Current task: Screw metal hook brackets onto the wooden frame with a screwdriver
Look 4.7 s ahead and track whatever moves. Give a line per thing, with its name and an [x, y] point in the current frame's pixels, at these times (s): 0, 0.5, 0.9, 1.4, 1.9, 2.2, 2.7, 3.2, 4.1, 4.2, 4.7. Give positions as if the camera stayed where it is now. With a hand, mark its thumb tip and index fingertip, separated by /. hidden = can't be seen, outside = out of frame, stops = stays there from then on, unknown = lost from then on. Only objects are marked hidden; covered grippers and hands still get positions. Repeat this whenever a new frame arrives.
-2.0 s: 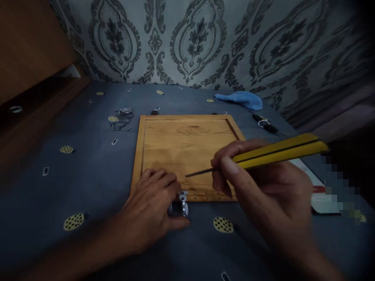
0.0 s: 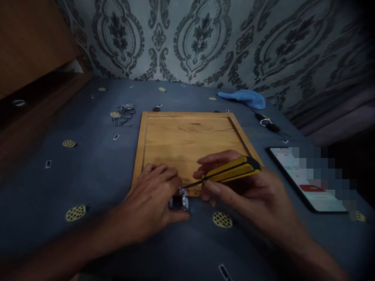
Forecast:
yellow and black screwdriver: [223, 173] [225, 179] [225, 182] [229, 172] [222, 177] [225, 181] [225, 183] [228, 181] [221, 174] [222, 177] [221, 183]
right hand: [201, 179]/[197, 168] [200, 182]/[201, 174] [200, 185]/[205, 178] [211, 174]/[208, 178] [207, 179]/[204, 180] [205, 183]/[207, 169] [204, 187]/[207, 176] [207, 182]/[210, 176] [209, 176]/[204, 175] [207, 179]/[208, 182] [204, 187]/[203, 178]

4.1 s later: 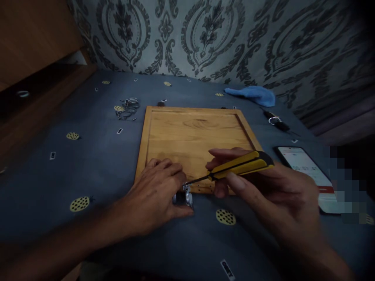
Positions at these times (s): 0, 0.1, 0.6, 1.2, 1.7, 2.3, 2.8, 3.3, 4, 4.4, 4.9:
yellow and black screwdriver: [232, 169] [233, 173] [232, 179] [249, 171] [235, 171] [231, 178] [251, 171] [237, 174] [230, 179] [231, 175] [252, 172]
right hand: [218, 172]/[213, 171] [216, 175]/[217, 177] [213, 182]/[213, 174] [227, 171]/[234, 174] [215, 172]/[217, 168] [215, 185]/[212, 169] [225, 168]/[233, 173] [213, 173]/[223, 174] [211, 182]/[211, 176] [213, 180]/[212, 167] [222, 169]/[227, 180]

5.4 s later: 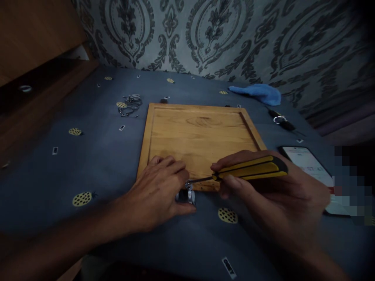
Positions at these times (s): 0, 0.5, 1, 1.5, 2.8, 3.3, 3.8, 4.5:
yellow and black screwdriver: [240, 171] [235, 180] [237, 178] [259, 174] [241, 181] [238, 171] stops
left hand: [194, 211]/[183, 190] [194, 211]/[183, 189] [194, 212]/[182, 190] [194, 211]/[182, 189] [193, 211]/[183, 189] [194, 211]/[183, 188] [193, 215]/[181, 181] [181, 215]/[180, 186]
right hand: [216, 171]/[221, 174] [211, 182]/[215, 175] [213, 182]/[216, 175] [225, 174]/[234, 178] [214, 185]/[222, 179] [215, 171]/[220, 175] [214, 172]/[218, 178] [213, 173]/[219, 179]

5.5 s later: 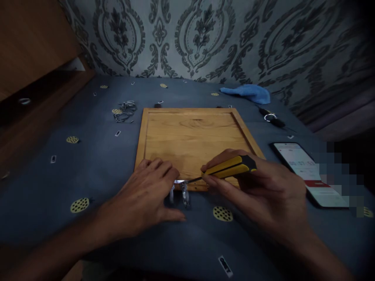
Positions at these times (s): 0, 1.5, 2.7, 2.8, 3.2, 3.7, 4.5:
yellow and black screwdriver: [223, 170] [224, 173] [222, 176] [241, 171] [225, 171] [222, 175] [217, 175]
left hand: [184, 220]/[176, 184] [187, 208]/[178, 188] stops
right hand: [200, 172]/[207, 177] [200, 174]/[206, 177] [201, 178]/[206, 172] [210, 171]/[217, 173] [202, 171]/[208, 173] [200, 179]/[204, 171] [204, 181]/[202, 168]

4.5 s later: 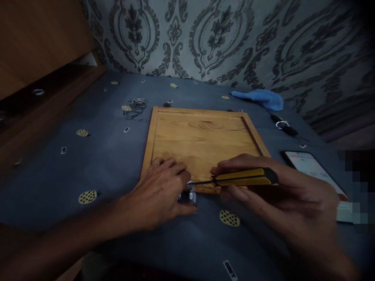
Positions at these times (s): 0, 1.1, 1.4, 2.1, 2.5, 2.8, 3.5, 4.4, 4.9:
yellow and black screwdriver: [236, 179] [241, 177] [239, 179] [237, 183] [236, 189] [267, 182] [236, 183] [251, 186] [241, 180]
right hand: [219, 183]/[220, 170] [220, 174]/[229, 175] [216, 180]/[221, 174] [216, 187]/[219, 172] [211, 192]/[216, 183] [232, 177]/[247, 179] [216, 183]/[223, 180] [218, 183]/[228, 177] [214, 179]/[222, 174]

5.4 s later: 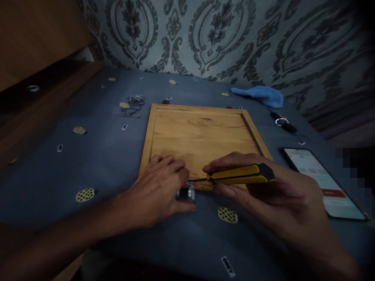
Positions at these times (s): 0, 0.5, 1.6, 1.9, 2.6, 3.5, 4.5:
yellow and black screwdriver: [233, 176] [237, 181] [242, 173] [237, 175] [235, 178] [237, 184] [236, 179]
right hand: [213, 182]/[211, 169] [210, 180]/[217, 176] [217, 169]/[229, 172] [212, 174]/[223, 171] [212, 181]/[216, 177] [212, 182]/[221, 177] [210, 178]/[214, 175]

